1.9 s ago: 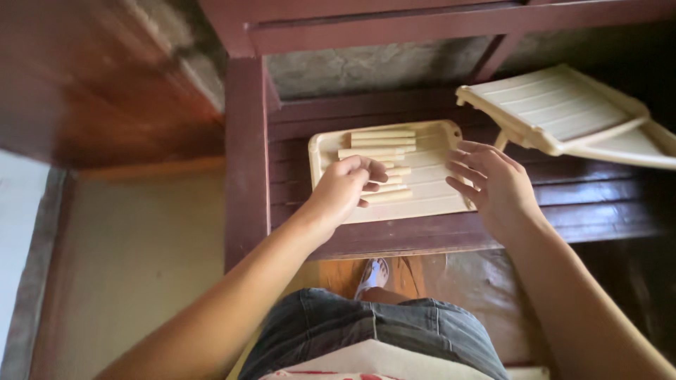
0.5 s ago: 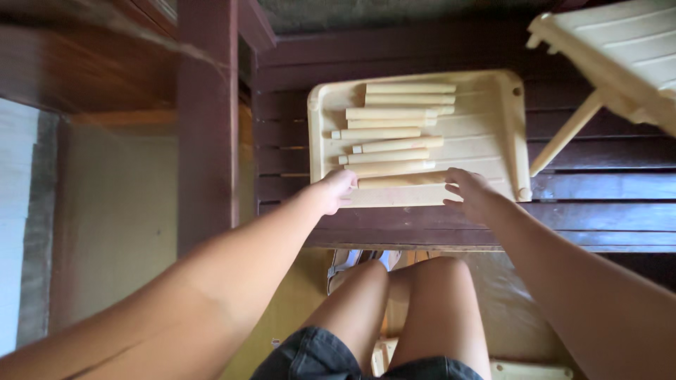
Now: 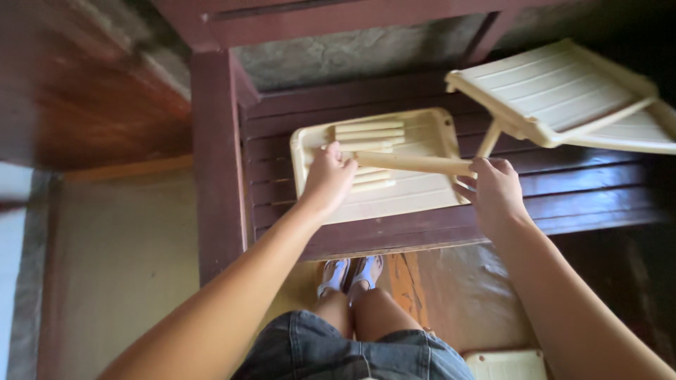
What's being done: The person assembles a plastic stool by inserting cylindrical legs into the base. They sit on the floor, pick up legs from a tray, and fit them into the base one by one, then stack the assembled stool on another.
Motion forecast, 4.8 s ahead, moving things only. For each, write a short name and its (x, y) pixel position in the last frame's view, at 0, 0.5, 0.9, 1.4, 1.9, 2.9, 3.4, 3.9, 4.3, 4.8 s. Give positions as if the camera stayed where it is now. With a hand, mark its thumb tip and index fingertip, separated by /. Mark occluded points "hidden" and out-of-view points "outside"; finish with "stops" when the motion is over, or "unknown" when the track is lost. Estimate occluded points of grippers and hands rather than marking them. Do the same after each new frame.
cream plastic tube leg: (410, 164) (551, 175) (616, 323) outside outside outside outside outside outside outside
cream plastic tube leg: (430, 364) (430, 364) (430, 364) (430, 364) (430, 364) (430, 364) (430, 364) (430, 364) (421, 336) (426, 361)
left hand: (353, 162)/(338, 146) (407, 147)/(405, 114) (471, 209)/(487, 189) (570, 362)/(578, 344) outside outside (507, 374)/(506, 378) (468, 341)/(474, 342) (433, 341)/(434, 322) (424, 367)/(421, 357)
right hand: (473, 163)/(475, 159) outside outside outside outside outside outside outside outside outside

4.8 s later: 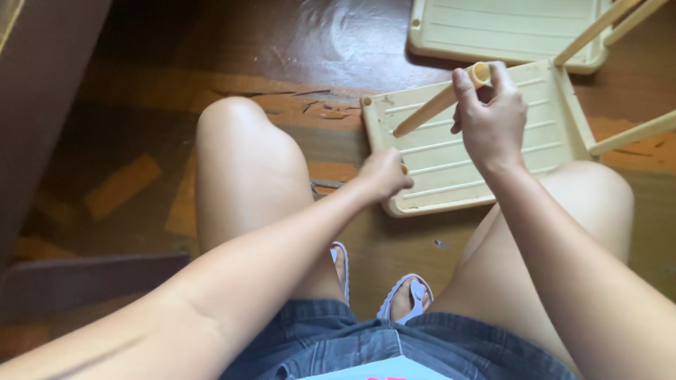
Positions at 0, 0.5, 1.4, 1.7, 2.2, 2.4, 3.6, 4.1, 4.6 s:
cream ribbed plastic tray base: (475, 139) (496, 160) (495, 167) (495, 167) (495, 167) (495, 167) (481, 183) (481, 181) (490, 192)
cream plastic tube leg: (438, 103) (409, 124) (387, 131) (380, 132) (380, 136) (382, 135) (375, 132) (373, 133) (376, 139)
cream plastic tube leg: (399, 179) (431, 233) (435, 245) stops
left hand: (410, 185)/(398, 181) (456, 248)/(424, 233) (381, 116)/(394, 111) (375, 107)/(385, 108) (377, 110)/(390, 105) (373, 111)/(381, 104) (368, 121)/(380, 116) (389, 106)/(379, 104) (390, 120)/(385, 117)
right hand: (456, 72)/(463, 85) (414, 101)/(426, 106) (388, 119)/(399, 106) (379, 123)/(388, 106) (375, 118)/(390, 106) (379, 123)/(380, 103) (374, 114)/(380, 110) (387, 165)/(389, 160) (395, 185)/(397, 177)

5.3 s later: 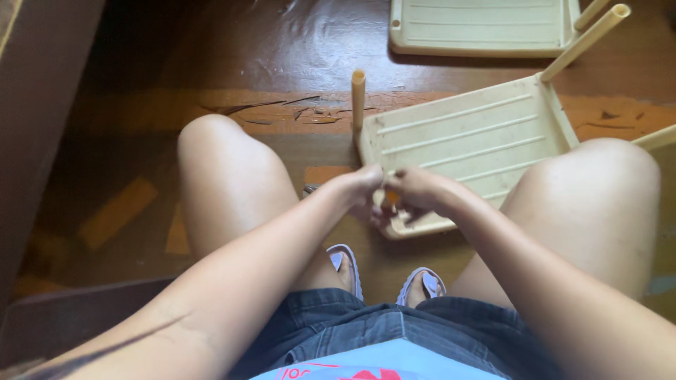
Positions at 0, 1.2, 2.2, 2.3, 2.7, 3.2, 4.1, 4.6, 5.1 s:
cream ribbed plastic tray base: (470, 153) (448, 129) (361, 110) (359, 107) (360, 108) (360, 107) (451, 9) stops
cream plastic tube leg: (389, 203) (348, 148) (254, 112) (250, 109) (255, 117) (242, 113) stops
left hand: (388, 178)/(395, 192) (350, 118)/(356, 130) (252, 74)/(252, 91) (247, 79)/(245, 94) (255, 97)/(244, 103) (260, 87)/(236, 57) outside unknown
right hand: (386, 181)/(388, 190) (469, 98)/(463, 96) (483, 96)/(492, 95) (470, 93)/(481, 90) (469, 96)/(477, 96) (476, 98)/(493, 85) outside unknown

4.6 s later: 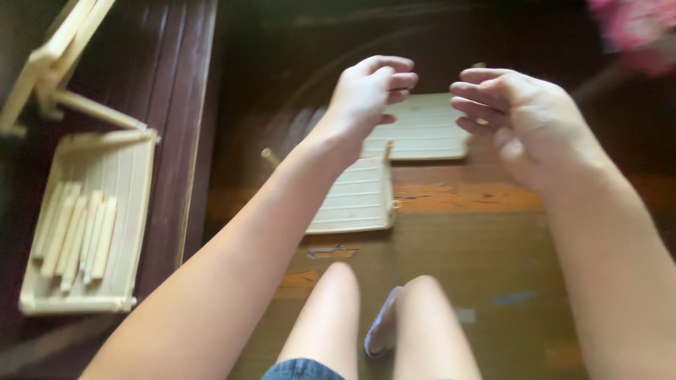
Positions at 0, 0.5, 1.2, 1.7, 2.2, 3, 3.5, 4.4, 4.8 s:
cream plastic tray with two legs: (425, 127) (425, 127) (425, 127) (425, 127) (425, 127) (379, 125) (384, 124) (387, 127) (392, 104)
left hand: (390, 74)/(410, 67) (419, 78)/(443, 70) (439, 39)/(457, 31) (432, 55)/(446, 51) (421, 112)/(430, 109) (417, 134)/(419, 136) (399, 146)/(398, 148) (394, 139)/(390, 143) (408, 120)/(403, 125)
right hand: (485, 89)/(470, 76) (632, 50)/(589, 36) (612, 1)/(578, 1) (565, 24)/(539, 27) (485, 92)/(471, 95) (434, 129)/(441, 126) (445, 109)/(454, 104) (451, 101)/(463, 88) (456, 117)/(459, 116)

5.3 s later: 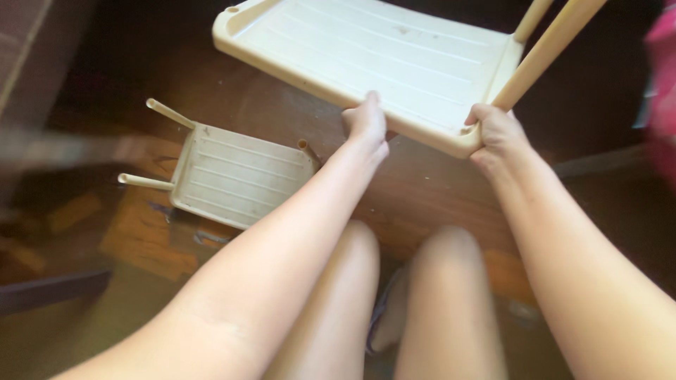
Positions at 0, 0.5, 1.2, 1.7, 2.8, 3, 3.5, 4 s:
cream plastic tray with two legs: (372, 63) hidden hidden hidden hidden hidden (97, 13) (206, 119)
left hand: (377, 89)/(378, 96) outside/(291, 18) unknown
right hand: (469, 122)/(481, 93) outside unknown

